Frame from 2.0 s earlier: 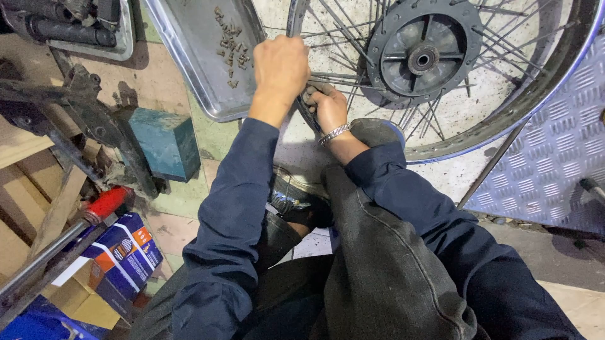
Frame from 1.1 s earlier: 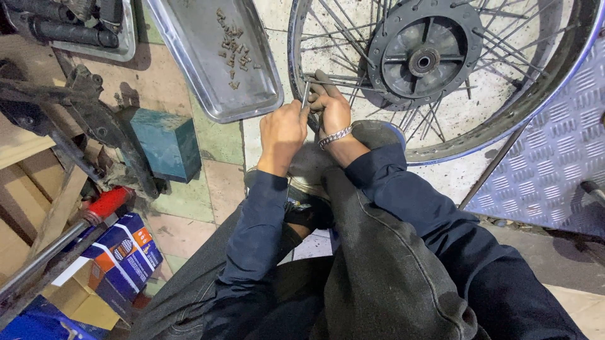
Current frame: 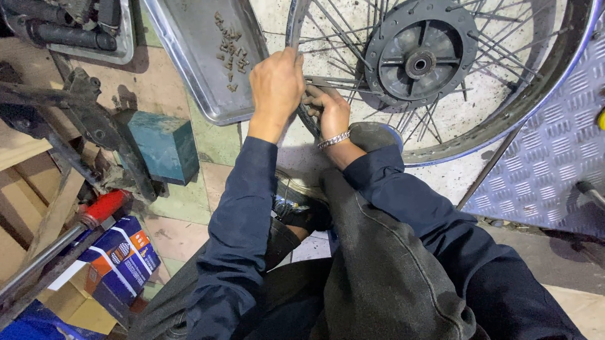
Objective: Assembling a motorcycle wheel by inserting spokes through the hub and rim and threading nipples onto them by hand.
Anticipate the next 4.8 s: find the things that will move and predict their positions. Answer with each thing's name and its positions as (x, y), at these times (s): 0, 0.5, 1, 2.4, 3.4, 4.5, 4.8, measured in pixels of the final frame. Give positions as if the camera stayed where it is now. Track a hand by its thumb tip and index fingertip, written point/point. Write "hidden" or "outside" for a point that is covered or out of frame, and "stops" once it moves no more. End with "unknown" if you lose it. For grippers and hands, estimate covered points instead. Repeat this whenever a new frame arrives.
left hand: (296, 56)/(292, 53) (307, 111)/(300, 115) (308, 110)/(304, 115) (308, 113)/(304, 116) (299, 100)/(297, 104) (304, 112)/(300, 120) (306, 110)/(301, 116)
right hand: (317, 99)/(313, 82) (316, 101)/(318, 75) (316, 91)/(308, 76) (316, 97)/(309, 87) (325, 90)/(316, 85) (319, 96)/(315, 90) (313, 95)/(315, 88)

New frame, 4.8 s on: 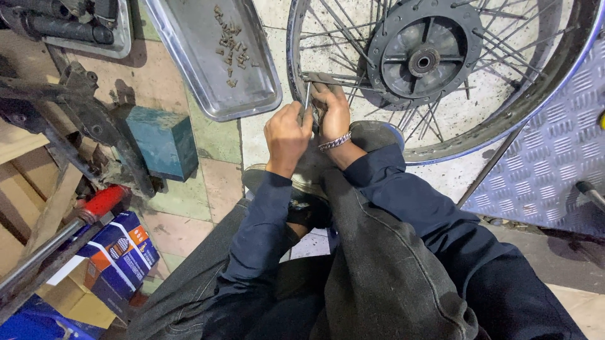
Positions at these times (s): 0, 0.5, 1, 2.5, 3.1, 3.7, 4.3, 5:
small metal spoke wrench: (306, 98) (307, 97) (305, 93) (304, 98) (308, 95) (294, 84) hidden hidden
left hand: (308, 108)/(303, 113) (306, 107)/(302, 112) (298, 97)/(301, 103) (304, 107)/(299, 111) (310, 105)/(306, 110) (294, 78)/(292, 77) (302, 45)/(300, 43) (298, 57)/(293, 61)

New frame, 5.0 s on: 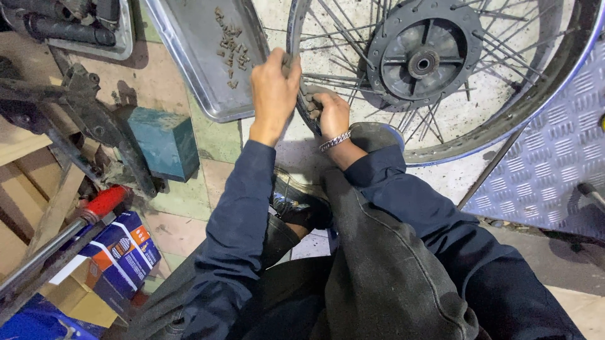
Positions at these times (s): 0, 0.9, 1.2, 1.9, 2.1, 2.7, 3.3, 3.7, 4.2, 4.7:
left hand: (294, 60)/(288, 65) (303, 110)/(299, 115) (302, 108)/(301, 115) (304, 110)/(302, 118) (303, 108)/(302, 119) (301, 108)/(300, 117) (298, 57)/(295, 58) (303, 48)/(303, 50) (309, 51)/(297, 50) (299, 100)/(291, 107)

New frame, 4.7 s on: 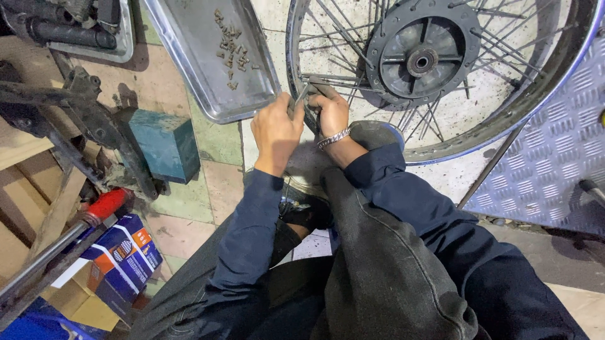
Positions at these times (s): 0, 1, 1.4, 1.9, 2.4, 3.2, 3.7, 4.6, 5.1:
small metal spoke wrench: (301, 95) (305, 97) (303, 99) (302, 98) (298, 92) (291, 82) (298, 95) hidden hidden
left hand: (299, 101)/(290, 108) (308, 112)/(303, 113) (306, 114)/(301, 116) (301, 106)/(300, 114) (310, 47)/(302, 49) (293, 76)/(288, 74) (301, 101)/(294, 110) (295, 58)/(295, 72) (306, 49)/(301, 53)
right hand: (307, 99)/(309, 84) (310, 105)/(318, 88) (308, 101)/(319, 89) (307, 102)/(317, 88) (313, 98)/(311, 83) (317, 78)/(309, 88) (317, 83)/(313, 89) (315, 89)/(317, 84) (319, 92)/(319, 80)

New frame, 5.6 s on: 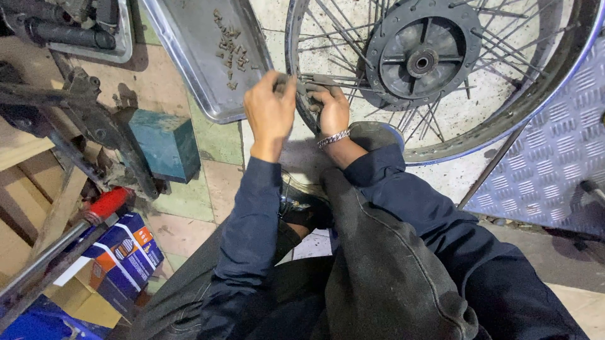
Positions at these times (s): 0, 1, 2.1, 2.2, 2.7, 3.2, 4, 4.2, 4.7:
small metal spoke wrench: (291, 87) (302, 98) (290, 79) (289, 77) (299, 99) (304, 98) hidden hidden hidden
left hand: (289, 77)/(290, 79) (303, 110)/(299, 113) (295, 50)/(287, 56) (293, 66)/(285, 76) (298, 106)/(298, 107) (305, 112)/(300, 117) (303, 41)/(303, 41) (304, 43)/(298, 38) (298, 53)/(291, 51)

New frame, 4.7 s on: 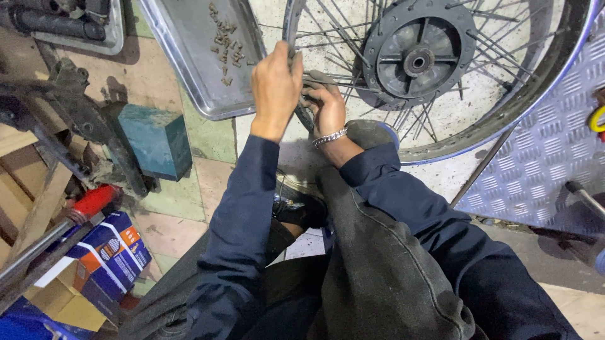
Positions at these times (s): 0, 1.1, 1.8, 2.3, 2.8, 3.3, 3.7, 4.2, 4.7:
left hand: (295, 54)/(288, 52) (301, 111)/(296, 107) (298, 101)/(294, 109) (299, 45)/(297, 46) (297, 52)/(291, 44) (294, 100)/(290, 108) (306, 105)/(299, 111) (300, 44)/(295, 45) (294, 52)/(286, 65)

